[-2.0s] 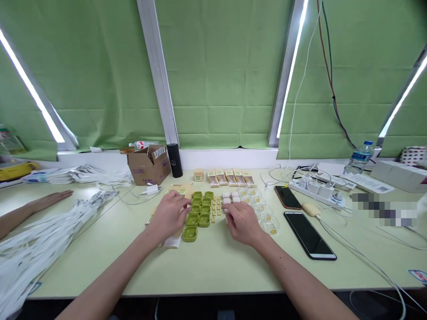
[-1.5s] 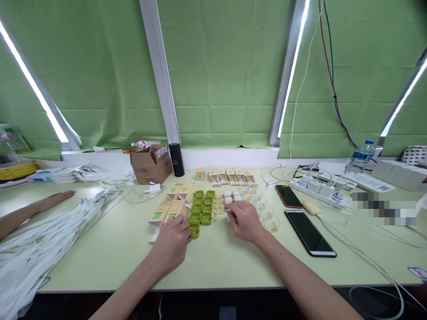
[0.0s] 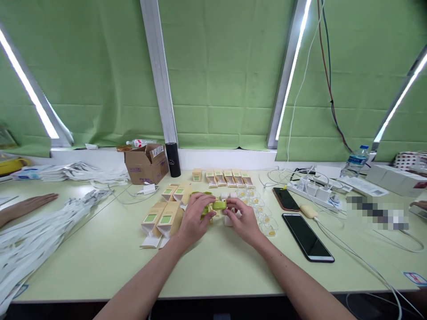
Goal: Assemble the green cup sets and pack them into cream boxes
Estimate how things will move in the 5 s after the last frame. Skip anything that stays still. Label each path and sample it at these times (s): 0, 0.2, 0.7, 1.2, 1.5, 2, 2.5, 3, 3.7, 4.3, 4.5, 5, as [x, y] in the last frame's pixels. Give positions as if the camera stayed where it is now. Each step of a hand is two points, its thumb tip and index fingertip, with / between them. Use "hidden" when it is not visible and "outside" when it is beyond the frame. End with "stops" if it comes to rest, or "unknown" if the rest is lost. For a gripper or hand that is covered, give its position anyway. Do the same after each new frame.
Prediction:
green square cup base: [220, 205] [221, 204] [219, 205] [219, 206] [220, 208] [218, 207] [205, 196] [207, 196] [212, 202] [217, 207] [218, 208] [219, 211]
small cream plastic insert: hidden hidden hidden hidden hidden hidden hidden [212, 220] [224, 202] [226, 204] [223, 207] [220, 211]
left hand: [214, 211]/[216, 202] [215, 211]/[217, 201] [216, 211]/[213, 199] [218, 213]/[213, 206] [218, 216]/[215, 216] [217, 212]/[219, 199] [205, 202]/[204, 189] [207, 203]/[203, 190] [214, 210]/[210, 195] [218, 216]/[218, 200] [219, 217]/[219, 201] [223, 220]/[222, 203]
right hand: [226, 210]/[224, 204] [224, 209]/[224, 204] [224, 212]/[225, 209] [221, 216]/[222, 200] [221, 217]/[220, 201] [217, 218]/[219, 206] [218, 230]/[214, 231] [220, 228]/[213, 229] [229, 206]/[223, 203] [229, 208]/[228, 206] [227, 209]/[225, 209] [226, 211]/[222, 212]

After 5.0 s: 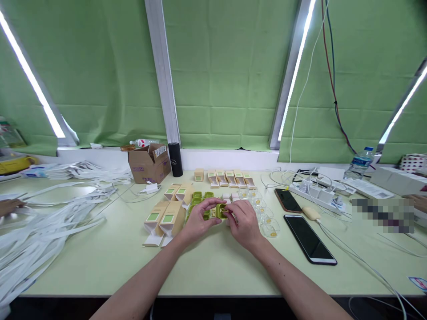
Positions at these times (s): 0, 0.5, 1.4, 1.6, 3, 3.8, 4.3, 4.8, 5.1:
left hand: [225, 220]/[224, 203] [224, 221]/[225, 204] [219, 214]/[219, 199] [221, 215]/[221, 200] [216, 207]/[215, 212] [215, 206]/[213, 211] [210, 202]/[211, 202] [220, 216]/[221, 200] [221, 215]/[221, 200]
right hand: [228, 211]/[224, 212] [228, 211]/[223, 214] [229, 214]/[226, 201] [226, 215]/[223, 199] [225, 215]/[223, 203] [226, 214]/[223, 202] [230, 212]/[226, 199] [228, 215]/[223, 200] [227, 215]/[224, 202]

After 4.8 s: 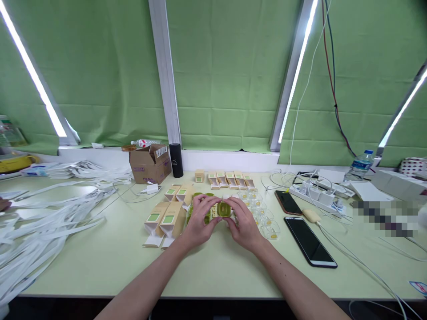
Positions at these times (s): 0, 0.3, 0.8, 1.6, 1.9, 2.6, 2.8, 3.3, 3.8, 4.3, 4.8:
small cream plastic insert: [224, 210] [223, 209] hidden hidden hidden hidden hidden [220, 207] [217, 209] [223, 206] [218, 203]
left hand: [221, 217]/[222, 201] [221, 216]/[222, 201] [218, 214]/[221, 202] [216, 214]/[221, 202] [216, 214]/[221, 202] [216, 214]/[221, 201] [216, 215]/[221, 201] [216, 210]/[218, 200] [215, 206]/[213, 215] [215, 211]/[216, 200] [220, 216]/[224, 205]
right hand: [228, 216]/[223, 201] [228, 216]/[225, 203] [229, 217]/[221, 211] [228, 216]/[217, 209] [229, 216]/[220, 209] [229, 216]/[219, 210] [229, 216]/[218, 208] [228, 216]/[226, 200] stops

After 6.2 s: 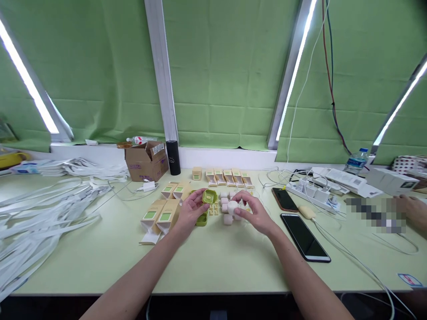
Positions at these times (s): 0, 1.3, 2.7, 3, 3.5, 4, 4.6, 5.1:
green square cup base: [209, 196] [214, 203] [217, 208] [217, 207] [218, 208] [218, 209] [219, 208] [216, 206]
white rounded cube: [233, 207] [226, 203] [224, 209] [224, 208] [225, 209] [225, 210] [225, 208] [222, 207]
left hand: [210, 204]/[206, 190] [215, 205]/[213, 196] [220, 211]/[216, 205] [220, 210]/[215, 204] [219, 212]/[216, 205] [220, 212]/[216, 205] [221, 213]/[216, 204] [220, 214]/[219, 197]
right hand: [234, 210]/[233, 205] [226, 204]/[225, 198] [223, 207]/[217, 203] [223, 205]/[218, 202] [224, 206]/[219, 203] [224, 207]/[218, 206] [224, 205]/[219, 201] [222, 205]/[219, 202]

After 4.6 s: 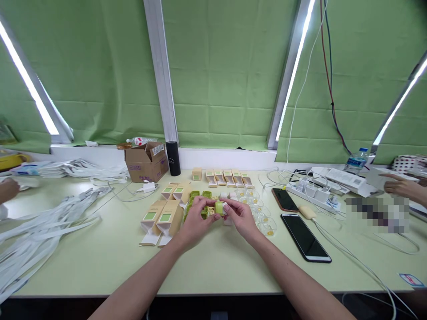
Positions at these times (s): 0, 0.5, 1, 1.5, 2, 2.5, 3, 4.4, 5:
left hand: [221, 214]/[216, 204] [219, 214]/[219, 197] [218, 212]/[216, 195] [220, 210]/[221, 200] [220, 210]/[222, 201] [220, 212]/[223, 198] [221, 212]/[224, 203] [211, 202]/[221, 204] [216, 213]/[219, 199]
right hand: [223, 205]/[219, 201] [222, 205]/[218, 203] [219, 210]/[218, 205] [220, 216]/[217, 204] [221, 215]/[216, 205] [222, 214]/[216, 201] [220, 214]/[215, 200] [221, 212]/[223, 199] [225, 201]/[223, 205]

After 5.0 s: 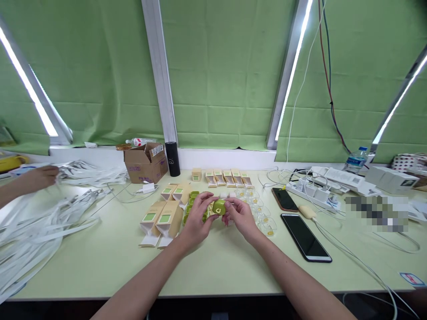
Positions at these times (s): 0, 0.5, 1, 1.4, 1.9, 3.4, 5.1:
green square cup base: [218, 207] [218, 206] [208, 197] [208, 197] [207, 196] [200, 193] [209, 198]
white rounded cube: hidden hidden [213, 201] [212, 200] [210, 200] [201, 194] [212, 202]
clear plastic cup with yellow spot: [267, 229] [267, 229] [266, 229] [266, 228] [257, 219] [224, 200] [217, 208]
left hand: [216, 213]/[218, 200] [216, 213]/[218, 198] [209, 200]/[209, 199] [208, 198]/[209, 200] [206, 197]/[208, 199] [196, 194]/[199, 197] [208, 200]/[209, 196]
right hand: [224, 201]/[222, 205] [227, 201]/[224, 212] [236, 198]/[234, 200] [267, 215]/[262, 215] [262, 216]/[260, 221] [234, 191]/[223, 196] [215, 211]/[220, 200]

